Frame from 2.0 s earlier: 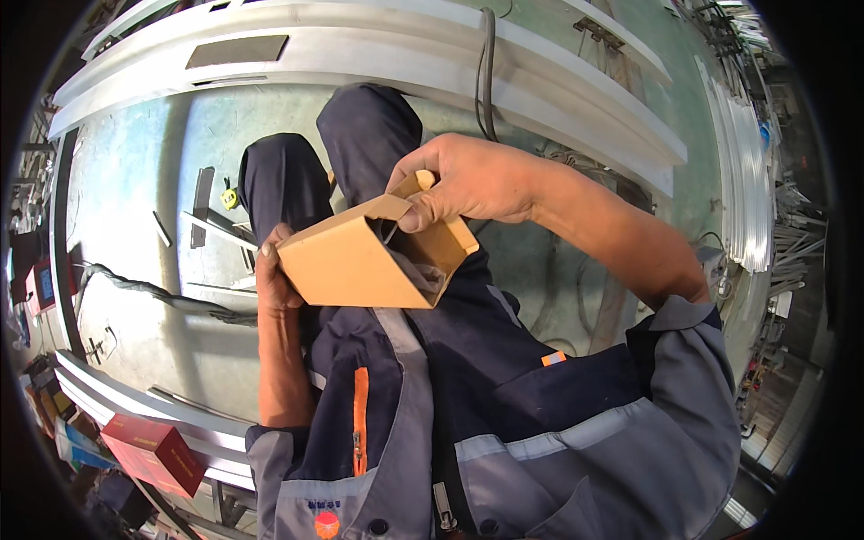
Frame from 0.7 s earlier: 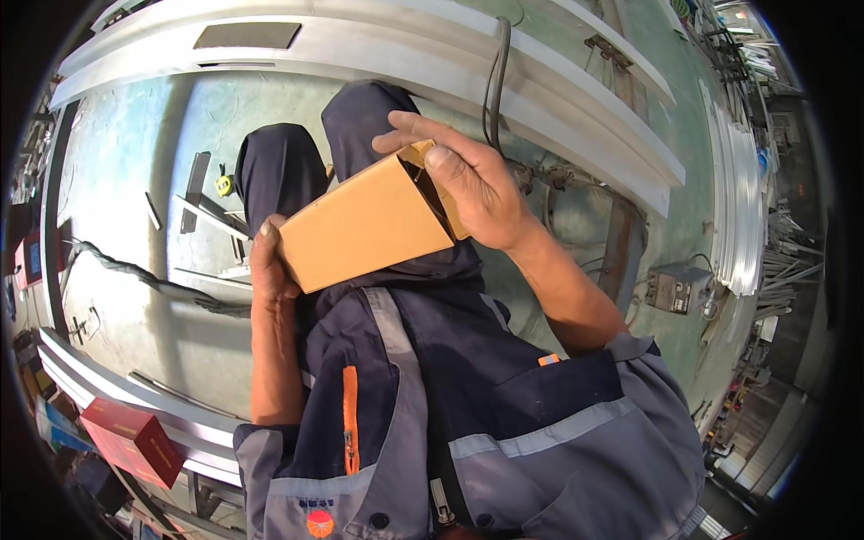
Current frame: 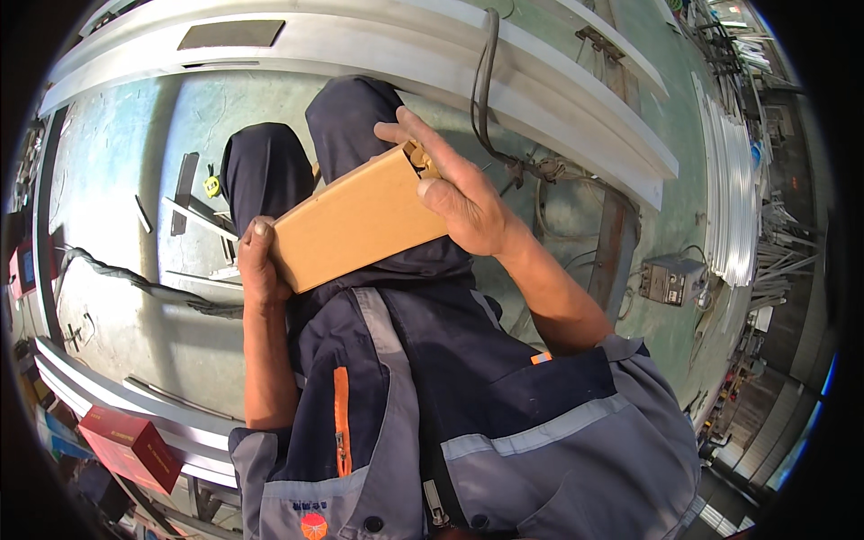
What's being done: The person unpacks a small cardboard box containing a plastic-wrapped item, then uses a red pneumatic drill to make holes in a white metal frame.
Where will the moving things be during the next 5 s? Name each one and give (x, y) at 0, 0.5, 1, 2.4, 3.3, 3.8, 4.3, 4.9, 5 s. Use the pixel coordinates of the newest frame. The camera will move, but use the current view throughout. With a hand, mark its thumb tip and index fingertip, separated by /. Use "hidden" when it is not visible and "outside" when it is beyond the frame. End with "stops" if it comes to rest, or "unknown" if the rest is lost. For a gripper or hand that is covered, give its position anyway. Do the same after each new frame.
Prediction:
small brown cardboard box: (356, 219) (358, 224) (364, 229) (312, 248) (389, 148) (398, 163) (411, 175) (427, 179) (442, 176)
clear plastic zip bag: hidden (450, 155) (448, 151) (439, 161) (438, 173) (422, 179) (430, 183) (447, 191) (456, 193)
left hand: (260, 221)/(276, 229) (267, 224)/(278, 230) (281, 244)/(286, 247) (246, 260)/(249, 253) (354, 113)/(325, 116) (396, 135)/(364, 123) (421, 152)/(397, 150) (434, 150)/(418, 147) (439, 147)/(428, 158)
right hand: (420, 184)/(407, 112) (425, 197)/(419, 118) (426, 202)/(414, 130) (421, 156)/(411, 156) (431, 182)/(439, 163) (426, 181)/(434, 170) (422, 187)/(428, 177) (460, 203)/(457, 189) (467, 207)/(463, 194)

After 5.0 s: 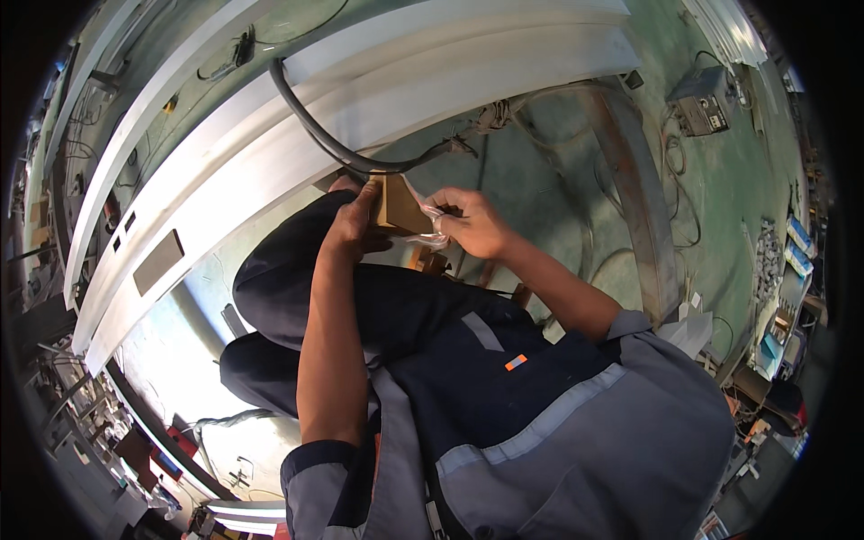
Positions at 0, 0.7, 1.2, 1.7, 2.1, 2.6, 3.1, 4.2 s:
small brown cardboard box: (398, 207) (471, 218) (469, 231) (488, 228) (474, 227) (452, 252) (422, 233) (495, 181)
clear plastic zip bag: (419, 216) (481, 227) (484, 242) (500, 234) (463, 229) (440, 242) (405, 237) (489, 208)
left hand: (375, 183)/(381, 192) (450, 215)/(454, 221) (451, 187)/(463, 193) (458, 205)/(461, 213) (413, 221)/(409, 234) (390, 232)/(385, 246) (358, 229)/(354, 244) (460, 206)/(451, 222)
right hand: (437, 220)/(426, 209) (516, 246)/(499, 223) (517, 276)/(495, 248) (540, 248)/(521, 217) (519, 235)/(520, 211) (483, 251)/(482, 235) (434, 245)/(453, 220) (494, 198)/(518, 174)

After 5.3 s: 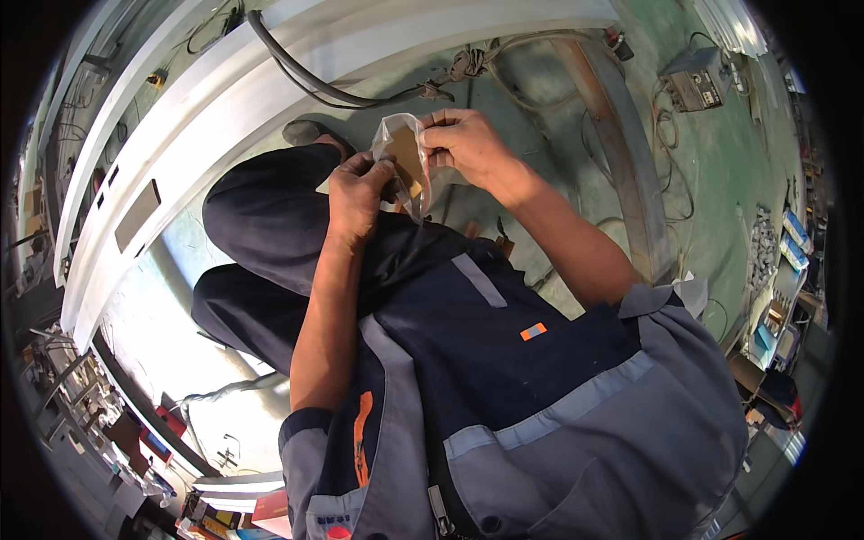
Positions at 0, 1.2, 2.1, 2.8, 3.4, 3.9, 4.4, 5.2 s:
small brown cardboard box: (405, 159) hidden (644, 141) hidden hidden hidden hidden (630, 186)
clear plastic zip bag: (405, 162) (467, 191) (641, 144) hidden hidden hidden hidden (628, 184)
flat dark grey metal plate: (136, 216) (136, 216) (136, 216) (136, 216) (136, 216) (136, 216) (166, 226) (144, 298)
left hand: (392, 164)/(393, 163) (491, 188)/(509, 177) (280, 161)/(278, 143) (244, 286)/(234, 278) (294, 316)/(290, 316) (181, 247)/(145, 232) (170, 254)/(167, 236) (157, 313)/(164, 309)
right hand: (418, 136)/(416, 127) (478, 199)/(478, 151) (665, 139)/(673, 149) (645, 166)/(649, 169) outside outside (236, 41)/(245, 44) unknown

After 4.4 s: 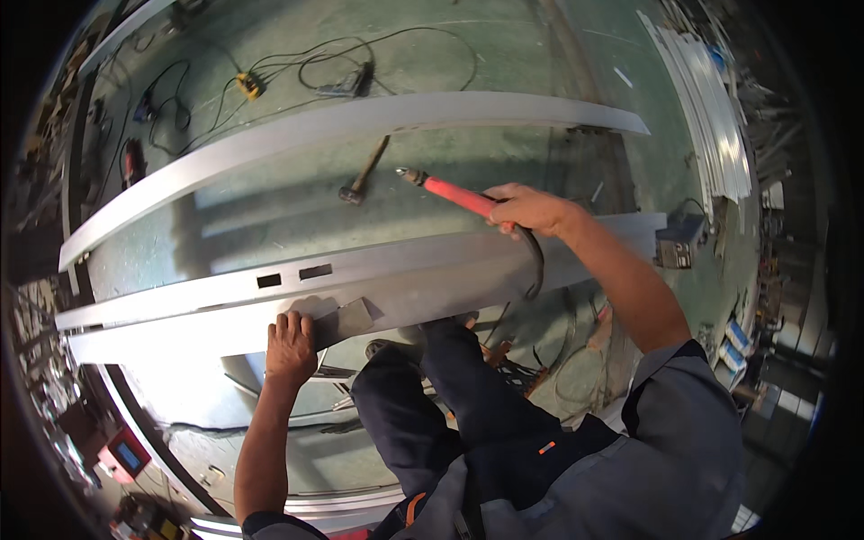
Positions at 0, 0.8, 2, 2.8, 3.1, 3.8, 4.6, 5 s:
flat dark grey metal plate: (332, 325) (296, 392) (616, 197) (717, 192) (732, 200) (702, 288) (635, 233) (640, 234)
red-handled torch tool with black hose: (462, 197) (800, 411) hidden (773, 245) (761, 195) (715, 169) (663, 183) (655, 183)
left hand: (305, 340)/(306, 323) (288, 398)/(293, 393) (596, 193)/(582, 203) (704, 192)/(697, 204) (717, 197)/(714, 216) (694, 284)/(685, 284) (623, 230)/(614, 236) (628, 231)/(618, 237)
right hand: (495, 222)/(490, 220) (799, 413)/(797, 398) unknown

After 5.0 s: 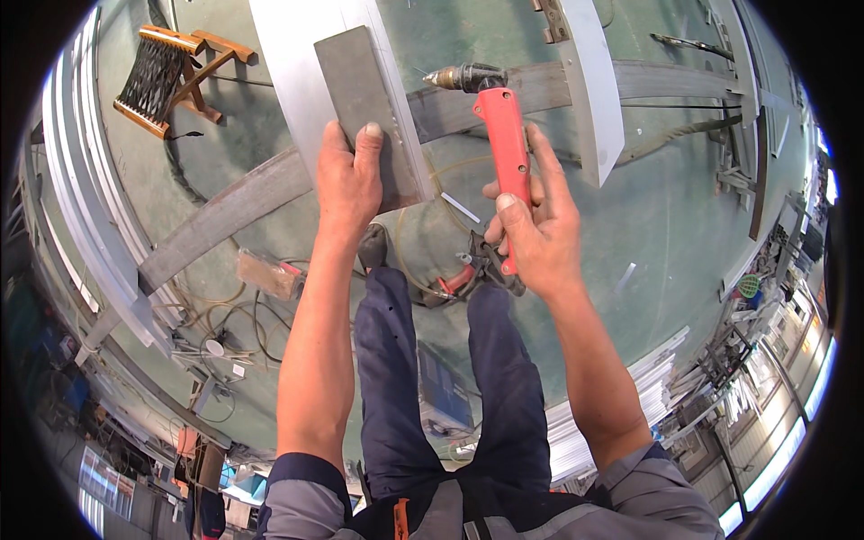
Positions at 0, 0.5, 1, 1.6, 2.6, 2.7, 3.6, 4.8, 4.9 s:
flat dark grey metal plate: (367, 116) (339, 135) (337, 135) (361, 123) (372, 123) (372, 123) (374, 123) stops
red-handled torch tool with black hose: (508, 157) (506, 162) (488, 171) (492, 159) (494, 163) (494, 162) (494, 155) (463, 107) (456, 110)
left hand: (375, 122)/(364, 129) (351, 155)/(344, 133) (345, 133)/(344, 121) (390, 132)/(342, 106) (365, 117)/(352, 104) (366, 116)/(354, 104) (367, 119)/(356, 106) (375, 123)/(357, 106) (376, 125)/(358, 106)
right hand: (502, 193)/(533, 133) (503, 201)/(531, 140) (488, 217)/(514, 150) (491, 203)/(522, 138) (490, 203)/(521, 145) (489, 202)/(521, 146) (488, 199)/(522, 141) (471, 165)/(479, 88) (469, 168)/(473, 93)

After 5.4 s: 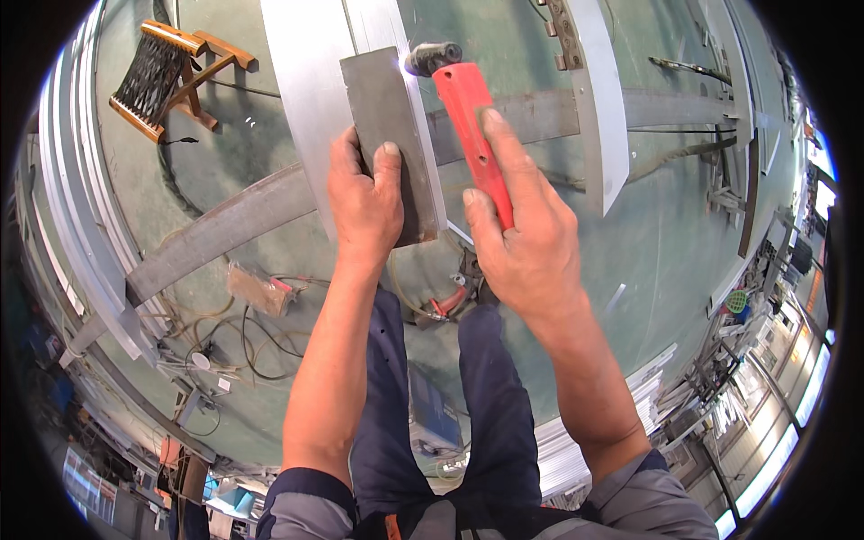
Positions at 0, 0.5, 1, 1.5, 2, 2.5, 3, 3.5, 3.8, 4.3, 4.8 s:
red-handled torch tool with black hose: (478, 138) (480, 140) (480, 148) (484, 176) (491, 209) (497, 235) (500, 248) (506, 236) (506, 234) (513, 241) (496, 221)
right hand: (481, 199)/(495, 121) (481, 199)/(497, 121) (481, 208)/(497, 132) (487, 235)/(501, 159) (493, 262)/(505, 195) (496, 288)/(514, 223) (497, 300)/(518, 235) (499, 288)/(523, 216) (502, 287)/(527, 218) (504, 293)/(529, 224) (497, 275)/(515, 206)

